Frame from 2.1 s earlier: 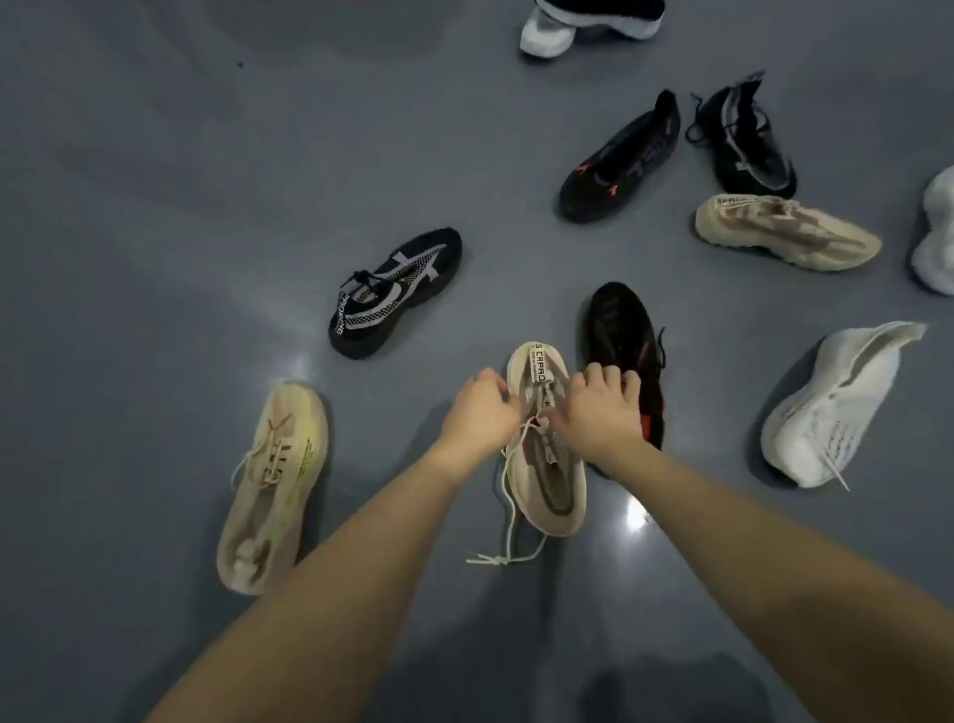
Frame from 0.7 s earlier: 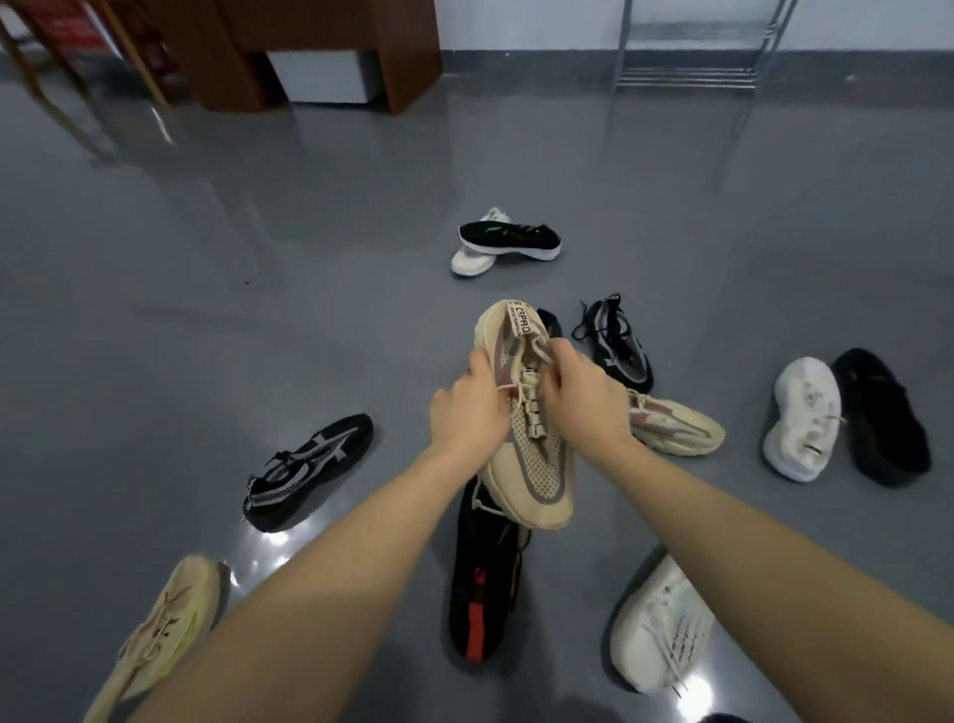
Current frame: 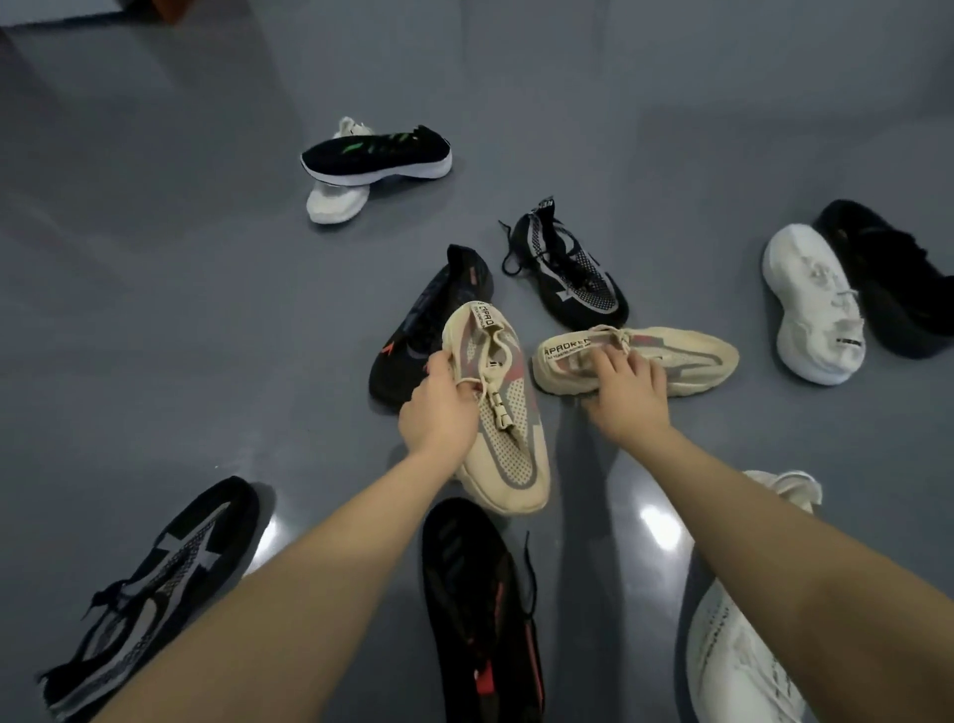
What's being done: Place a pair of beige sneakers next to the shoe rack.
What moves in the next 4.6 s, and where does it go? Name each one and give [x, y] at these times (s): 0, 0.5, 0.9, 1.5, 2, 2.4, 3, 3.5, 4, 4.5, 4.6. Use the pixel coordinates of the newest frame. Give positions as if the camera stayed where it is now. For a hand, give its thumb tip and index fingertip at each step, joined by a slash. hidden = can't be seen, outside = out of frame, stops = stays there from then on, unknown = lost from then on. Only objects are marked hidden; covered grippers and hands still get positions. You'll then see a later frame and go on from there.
beige mesh sneaker: [499, 408] [509, 413] [439, 316] hidden hidden hidden outside outside outside outside outside
beige mesh sneaker: [637, 362] [631, 403] [611, 374] hidden hidden hidden outside outside outside outside outside
left hand: [460, 379]/[450, 356] [468, 389]/[456, 363] [377, 281]/[369, 227] unknown
right hand: [590, 393]/[594, 348] [588, 394]/[561, 357] [615, 391]/[566, 307] unknown

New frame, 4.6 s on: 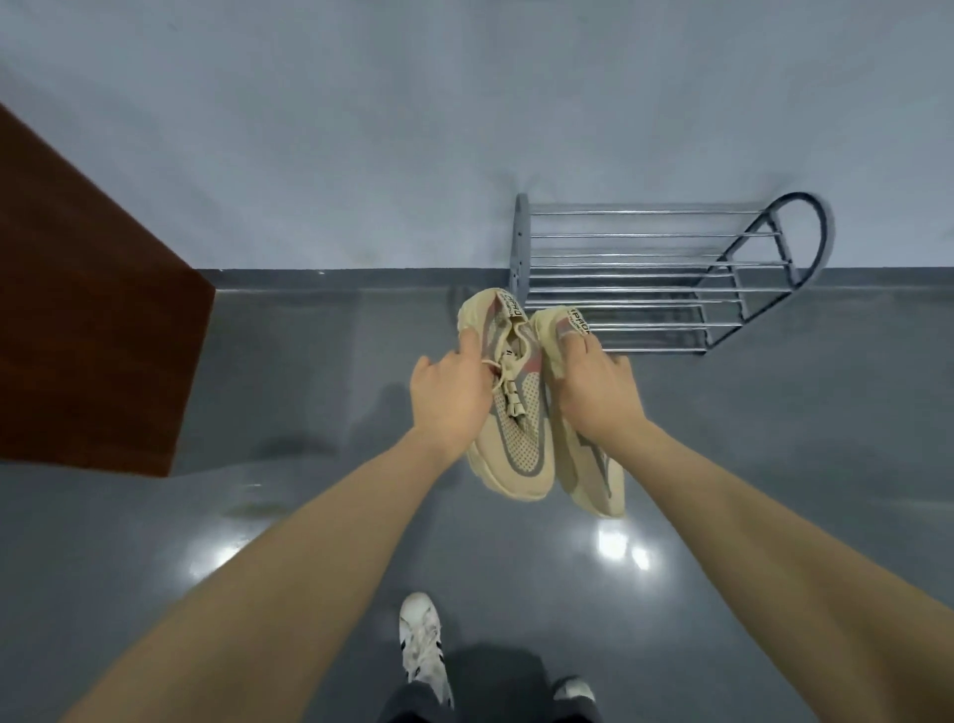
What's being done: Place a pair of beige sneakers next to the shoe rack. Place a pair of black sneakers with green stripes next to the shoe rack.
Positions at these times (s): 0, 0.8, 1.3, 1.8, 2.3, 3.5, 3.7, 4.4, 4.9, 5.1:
beige mesh sneaker: [511, 395] [488, 428] [484, 418] [481, 421] [479, 425] [533, 425] [533, 425] hidden hidden hidden
beige mesh sneaker: [580, 413] [524, 429] [516, 431] [515, 431] [510, 431] [568, 424] [568, 424] hidden hidden hidden
left hand: [472, 360]/[468, 335] [472, 411]/[470, 399] [494, 432]/[489, 407] [485, 455]/[485, 443] [490, 457]/[485, 449] [628, 447]/[625, 440] [732, 479]/[726, 467] outside outside outside
right hand: [573, 377]/[566, 343] [523, 416]/[523, 391] [506, 436]/[513, 409] [513, 440]/[514, 422] [507, 438]/[503, 433] [674, 479]/[669, 465] [772, 534]/[762, 518] outside outside outside

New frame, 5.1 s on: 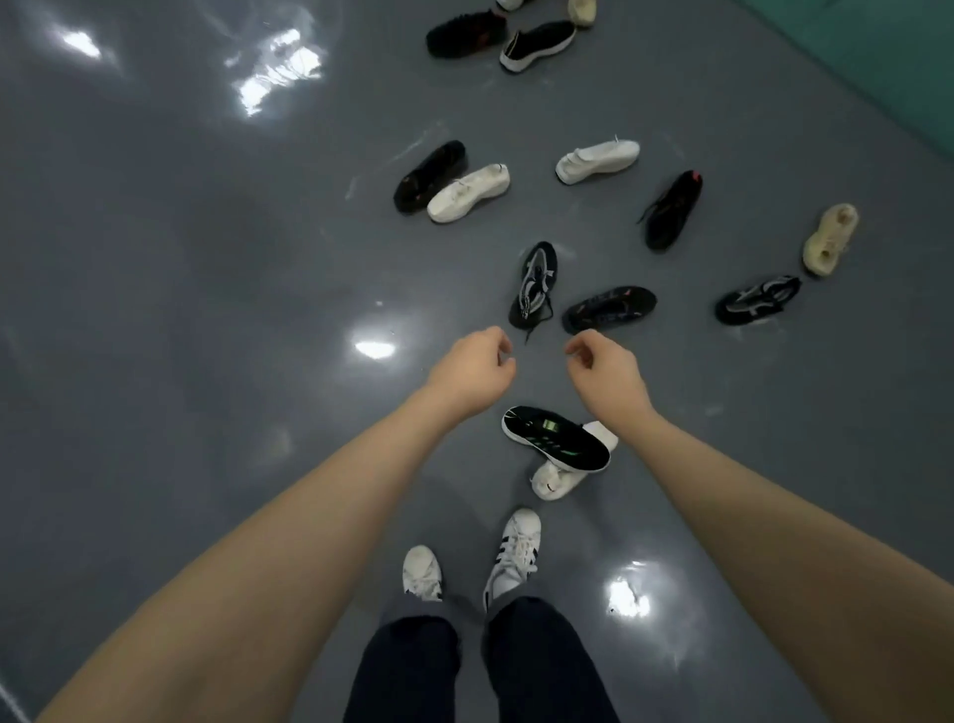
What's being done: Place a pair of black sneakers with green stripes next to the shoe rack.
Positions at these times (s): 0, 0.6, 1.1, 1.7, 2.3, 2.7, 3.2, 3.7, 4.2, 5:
black sneaker with green stripes: [556, 438] [556, 438] [558, 438] [567, 412] [648, 372] [683, 260] [567, 101] outside outside outside
left hand: [509, 354]/[507, 346] [526, 423]/[526, 414] [521, 449]/[531, 423] [526, 423]/[535, 404] [594, 402]/[610, 368] [640, 316]/[652, 270] [540, 194]/[531, 138] outside outside outside
right hand: [579, 358]/[565, 353] [556, 432]/[560, 424] [554, 457]/[548, 441] [572, 438]/[560, 420] [655, 418]/[642, 386] [712, 308]/[691, 277] [607, 159]/[576, 126] [437, 20]/outside outside outside

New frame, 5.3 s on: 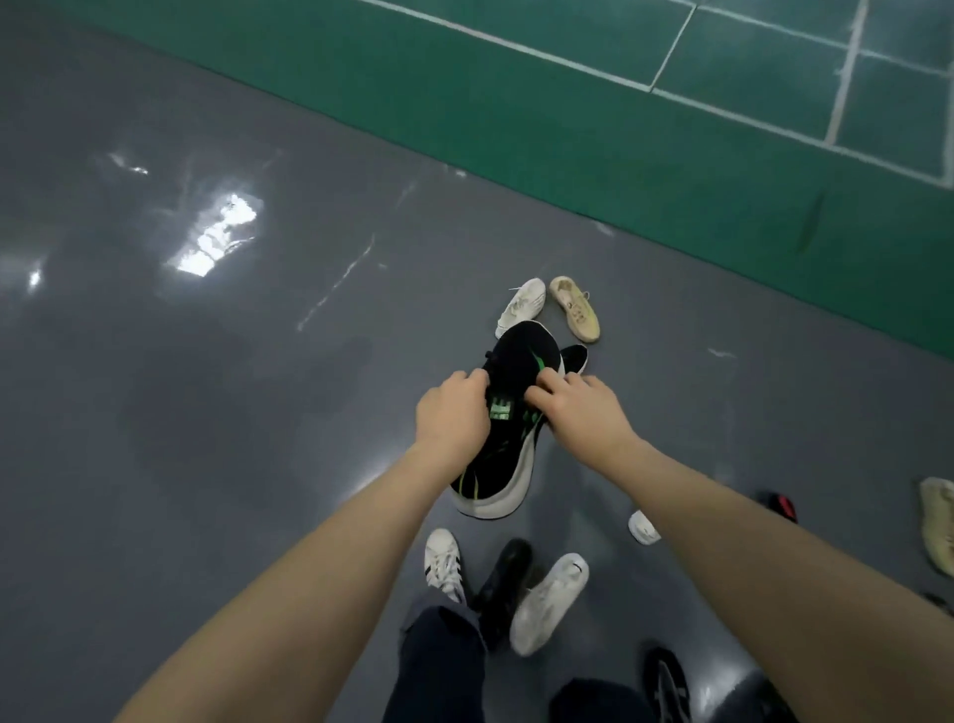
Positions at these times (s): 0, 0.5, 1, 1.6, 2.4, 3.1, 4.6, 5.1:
black sneaker with green stripes: [505, 419] [499, 364] [509, 389] [506, 398] [451, 397] [298, 439] hidden hidden
black sneaker with green stripes: [574, 359] [574, 359] [574, 359] [557, 383] [504, 392] [346, 387] hidden hidden
left hand: [473, 391]/[478, 380] [479, 345]/[470, 353] [499, 386]/[496, 394] [497, 397]/[494, 405] [439, 389]/[436, 399] [262, 446]/[274, 459] unknown
right hand: [567, 437]/[543, 412] [534, 363]/[524, 360] [551, 400]/[550, 390] [546, 403]/[541, 400] [514, 388]/[507, 392] [377, 392]/[354, 403] unknown

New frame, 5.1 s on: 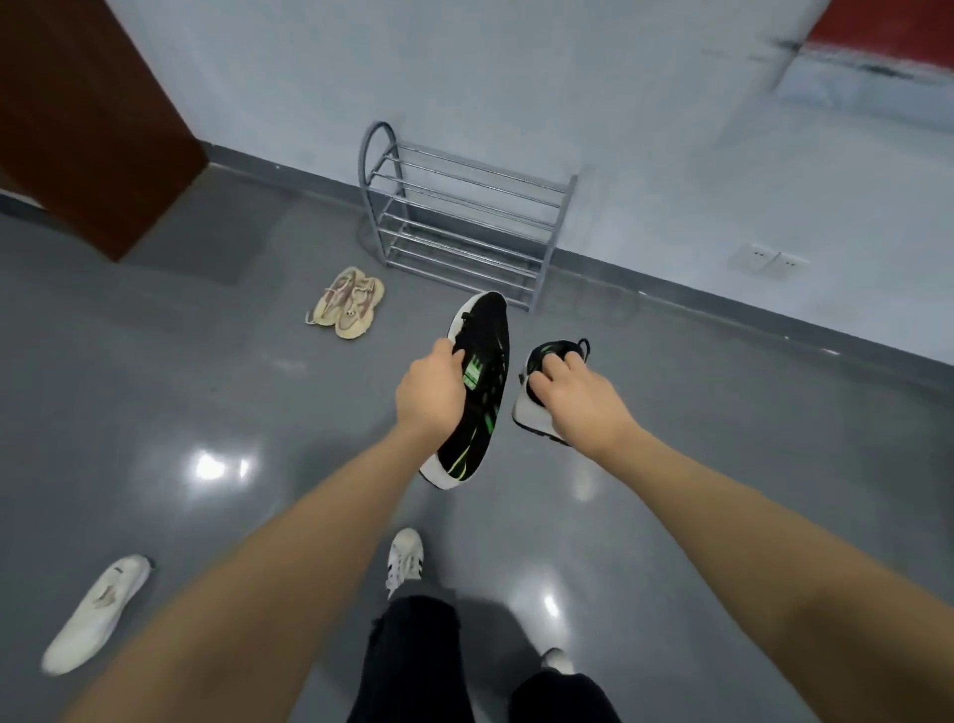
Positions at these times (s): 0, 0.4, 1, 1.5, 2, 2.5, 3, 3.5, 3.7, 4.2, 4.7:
black sneaker with green stripes: [473, 389] [411, 351] [376, 309] [393, 322] [409, 352] [405, 364] [412, 356] [411, 355] [407, 350] [400, 342] [400, 342]
black sneaker with green stripes: [550, 388] [444, 310] [411, 254] [413, 267] [429, 308] [434, 338] [438, 344] [435, 344] [430, 337] stops
left hand: [455, 347]/[445, 369] [333, 261]/[330, 282] [306, 186]/[306, 199] [341, 212]/[343, 224] [372, 274]/[372, 283] [376, 311]/[375, 316] [381, 307]/[380, 311] [385, 314]/[382, 311] [379, 308]/[378, 303] [388, 272]/[394, 271] [452, 231]/[456, 238]
right hand: [594, 447]/[565, 413] [430, 291]/[415, 283] [393, 217]/[381, 214] [396, 241]/[391, 236] [415, 309]/[407, 298] [407, 331]/[417, 329] [430, 335]/[436, 328] [421, 334]/[428, 329] [413, 324]/[424, 317] [415, 291]/[420, 286] [483, 261]/[484, 262]

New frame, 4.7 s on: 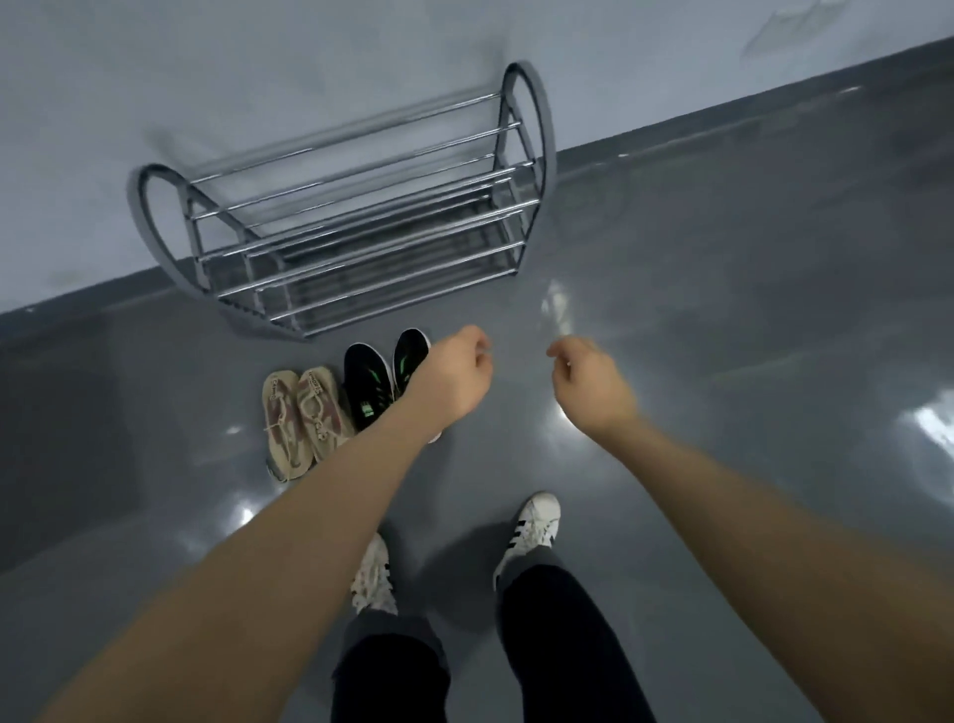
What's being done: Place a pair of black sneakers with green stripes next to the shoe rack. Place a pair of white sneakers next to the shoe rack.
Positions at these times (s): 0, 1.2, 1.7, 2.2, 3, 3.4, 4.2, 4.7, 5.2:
left hand: [477, 348]/[480, 343] outside unknown
right hand: [559, 359]/[547, 349] outside outside outside outside outside outside outside outside

